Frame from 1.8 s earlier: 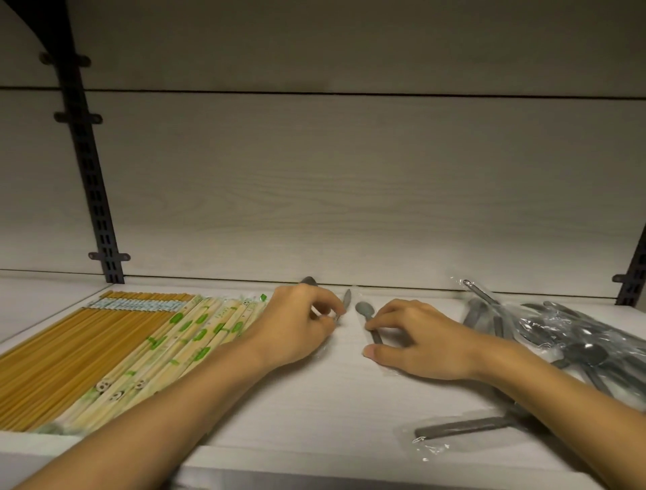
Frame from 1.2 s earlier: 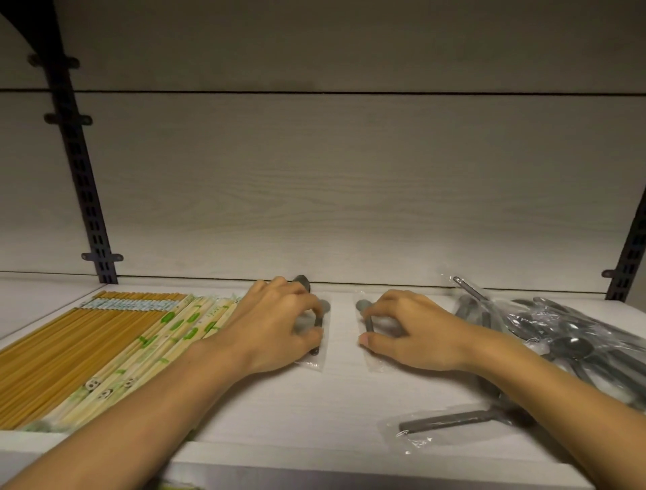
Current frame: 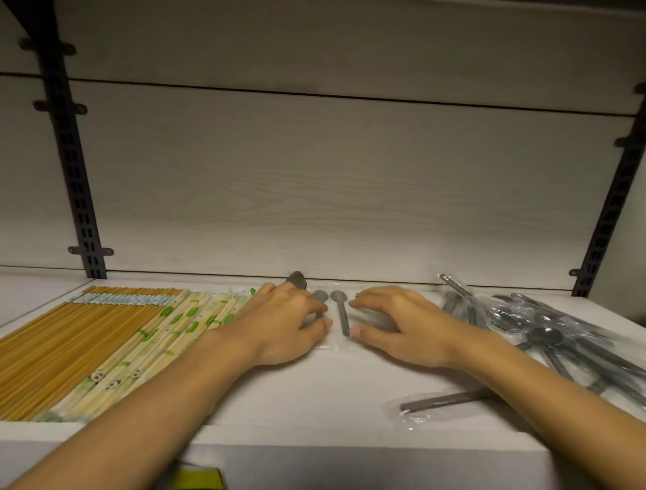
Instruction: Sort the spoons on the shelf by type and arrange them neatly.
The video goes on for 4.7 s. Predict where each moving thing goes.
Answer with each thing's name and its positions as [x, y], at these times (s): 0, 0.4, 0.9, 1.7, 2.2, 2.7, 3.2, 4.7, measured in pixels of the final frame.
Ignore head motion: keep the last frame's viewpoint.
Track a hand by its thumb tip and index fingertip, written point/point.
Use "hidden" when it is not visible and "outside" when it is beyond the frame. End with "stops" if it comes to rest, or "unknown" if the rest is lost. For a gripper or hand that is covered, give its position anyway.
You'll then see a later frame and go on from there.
small wrapped gray spoon: hidden hidden hidden [450, 288] [354, 258] [369, 301] [369, 320] [367, 314]
small wrapped gray spoon: hidden hidden hidden [514, 296] [433, 242] [420, 260] [383, 337] [381, 314]
left hand: [331, 314]/[324, 318] [401, 309]/[400, 292] [514, 337]/[478, 330] [432, 270]/[433, 264] [344, 263]/[344, 246] [356, 294]/[367, 293] [348, 308]/[370, 304] [362, 319]/[361, 322]
right hand: [349, 324]/[343, 299] [575, 301]/[560, 283] [600, 345]/[575, 321] [550, 275]/[539, 286] [456, 258]/[462, 245] [453, 241]/[459, 219] [398, 297]/[395, 263] [373, 337]/[368, 314]

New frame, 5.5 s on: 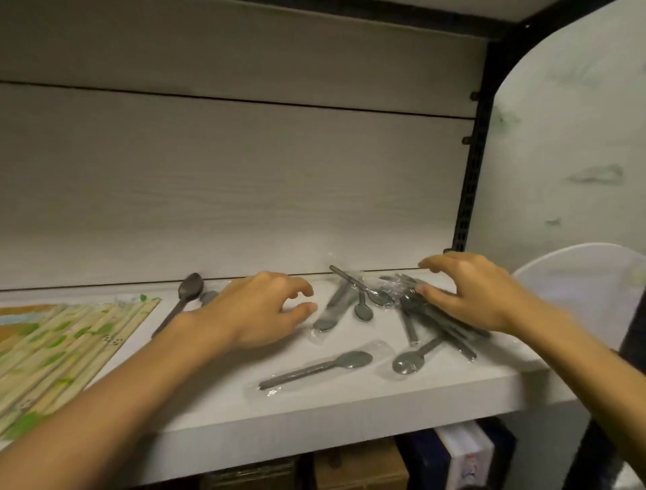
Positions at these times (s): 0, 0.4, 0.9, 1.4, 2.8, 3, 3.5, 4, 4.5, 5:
long wrapped gray spoon: [322, 369] [322, 369] [331, 344] [275, 328] [185, 356] [184, 361] [174, 366] [182, 356] stops
wrapped gray round spoon: [422, 354] [418, 356] [424, 353] [398, 338] [225, 345] [219, 347] [213, 351] stops
wrapped gray spoon: hidden hidden hidden hidden hidden hidden hidden hidden [409, 334] [415, 299]
left hand: [321, 300]/[318, 290] [366, 364]/[362, 348] [366, 331]/[359, 316] [311, 308]/[301, 300] [186, 337]/[196, 320] [189, 339]/[196, 325] [187, 359]/[197, 338] [207, 328]/[208, 319] [346, 333]/[332, 317] [328, 315]/[330, 290]
right hand: [416, 286]/[415, 262] [423, 337]/[423, 320] [432, 347]/[425, 345] [402, 333]/[406, 334] [221, 318]/[225, 303] [217, 320]/[222, 306] [203, 359]/[209, 344] [239, 341]/[241, 322] [395, 310]/[404, 309] [421, 306]/[420, 278]

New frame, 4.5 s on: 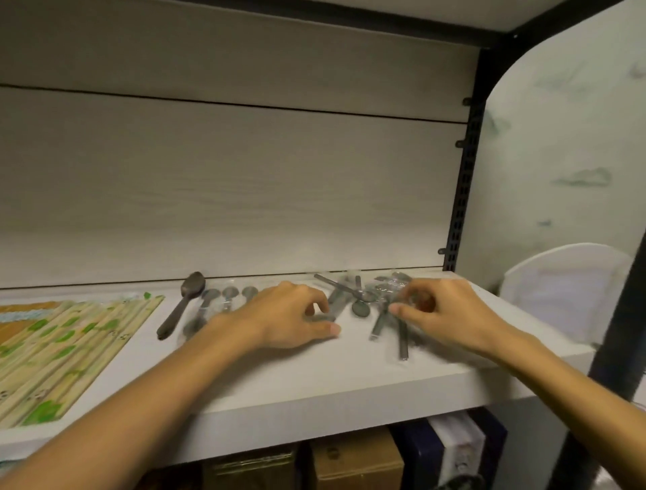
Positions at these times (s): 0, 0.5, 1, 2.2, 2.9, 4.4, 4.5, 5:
wrapped gray spoon: [336, 305] [340, 297] [322, 289] [240, 313] [246, 344] hidden [241, 339] [241, 339]
wrapped gray spoon: [403, 328] [409, 295] [381, 285] [285, 328] [267, 338] hidden hidden hidden
small wrapped gray spoon: [343, 287] [343, 287] hidden hidden hidden [358, 294] [359, 294] [359, 282]
wrapped gray spoon: hidden hidden hidden hidden hidden [424, 298] [426, 300] [433, 282]
left hand: [342, 328]/[329, 313] [326, 311]/[327, 287] [289, 275]/[294, 261] [239, 284]/[227, 257] [251, 311]/[245, 311] [348, 300]/[350, 279] [360, 302]/[365, 277] [366, 279]/[364, 274]
right hand: [389, 305]/[398, 305] [414, 302]/[413, 276] [378, 286]/[382, 283] [297, 307]/[290, 301] [283, 319]/[278, 315] [421, 298]/[420, 285] [427, 310]/[428, 300] [438, 289]/[440, 287]

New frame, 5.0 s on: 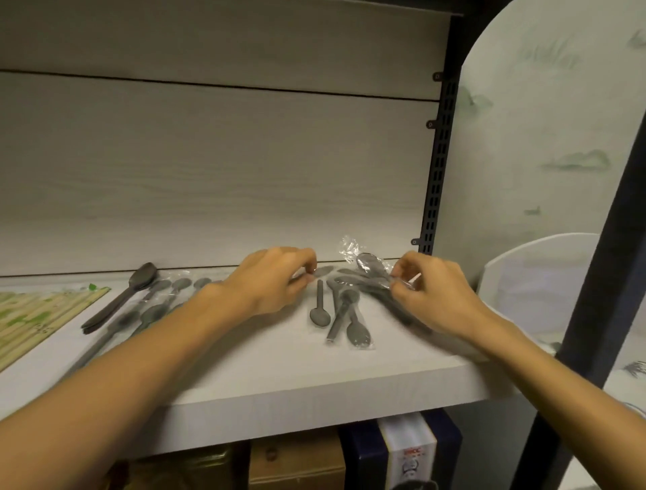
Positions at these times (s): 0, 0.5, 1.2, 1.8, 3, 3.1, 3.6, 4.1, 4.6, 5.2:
small wrapped gray spoon: [313, 274] [243, 252] [243, 296] [235, 301] [228, 288] [228, 288] hidden hidden hidden hidden
wrapped gray spoon: [387, 275] [318, 259] [259, 305] [230, 312] [209, 330] stops
small wrapped gray spoon: hidden hidden hidden hidden hidden hidden [299, 283] [284, 273] [234, 261] [223, 254]
wrapped gray round spoon: [320, 305] [320, 305] [320, 305] [320, 305] [320, 305] [320, 305] [320, 305] [324, 297] [299, 273] [278, 261]
left hand: [312, 270]/[313, 265] [246, 225]/[248, 223] [235, 274]/[239, 267] [232, 298]/[238, 293] [336, 296]/[335, 290] [347, 291]/[344, 286] [298, 298]/[290, 294] [273, 303]/[280, 272] [240, 268]/[237, 283] [219, 284]/[223, 266]
right hand: [388, 282]/[392, 280] [320, 270]/[323, 259] [269, 309]/[257, 312] [227, 318]/[234, 311] [426, 291]/[433, 273] [426, 280]/[429, 261] [342, 284]/[342, 282] [313, 317]/[308, 289] [305, 283]/[287, 278] [264, 247]/[266, 248]

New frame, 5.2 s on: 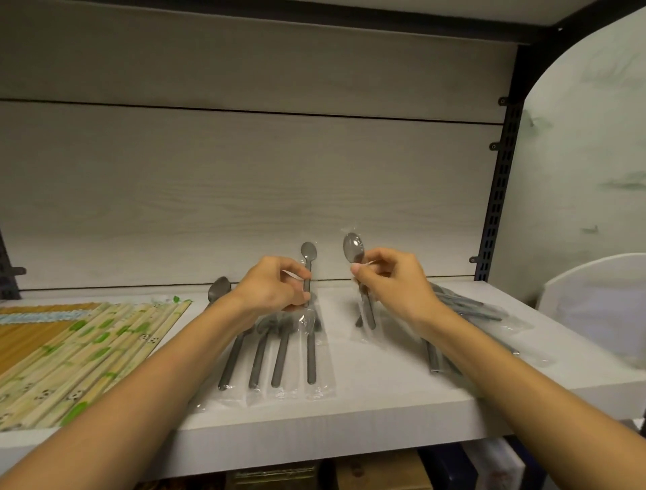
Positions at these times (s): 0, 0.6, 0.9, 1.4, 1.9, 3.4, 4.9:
small wrapped gray spoon: [308, 271] [327, 285] [332, 304] stops
wrapped gray round spoon: [359, 279] [367, 315] [358, 323] [348, 343] [335, 347] [342, 356] [342, 356]
small wrapped gray spoon: [371, 303] [371, 303] [371, 303] [371, 303] [371, 303] [394, 308] [347, 288]
wrapped gray spoon: [432, 354] [432, 354] [432, 354] hidden hidden [451, 335] [370, 352]
left hand: [304, 300]/[308, 282] [331, 301]/[330, 292] [336, 306]/[333, 299] [320, 297]/[319, 300] [323, 304]/[323, 299] [392, 325]/[395, 327] [331, 282]/[336, 280]
right hand: [351, 265]/[352, 267] [359, 295]/[371, 298] [348, 304]/[357, 301] [345, 331]/[345, 316] [337, 347]/[335, 328] [449, 330]/[444, 334] [376, 342]/[373, 343]

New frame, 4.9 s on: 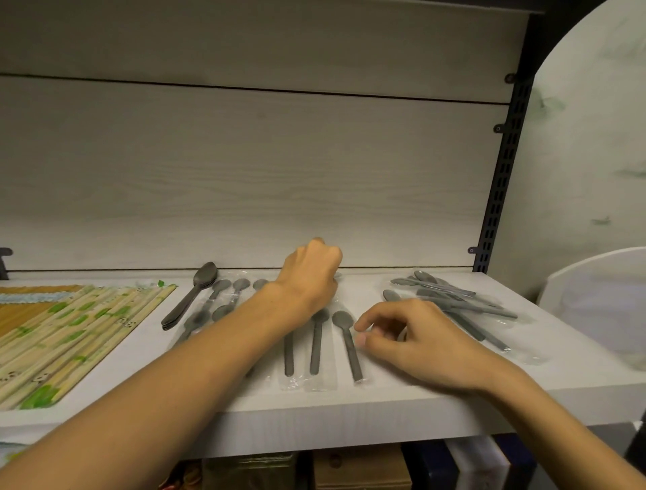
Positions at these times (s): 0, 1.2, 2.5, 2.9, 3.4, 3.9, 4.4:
small wrapped gray spoon: [334, 277] [358, 299] [336, 291] [336, 295] [332, 284] stops
wrapped gray spoon: [348, 343] [366, 346] [347, 344] [339, 347] [350, 368] stops
wrapped gray spoon: [395, 299] [395, 299] [395, 299] [395, 299] [415, 321] [418, 322] [414, 312]
wrapped dark gray spoon: hidden hidden hidden hidden [447, 337] [474, 342] [457, 315]
left hand: [317, 270]/[323, 268] [360, 295]/[361, 298] [317, 280]/[327, 280] [328, 288]/[330, 282] [423, 313]/[408, 312] [429, 307]/[403, 302] [403, 304]/[404, 289]
right hand: [355, 333]/[353, 335] [363, 365]/[361, 362] [344, 321]/[353, 329] [344, 336]/[343, 330] [442, 354]/[448, 347] [473, 332]/[455, 328] [473, 332]/[453, 324]

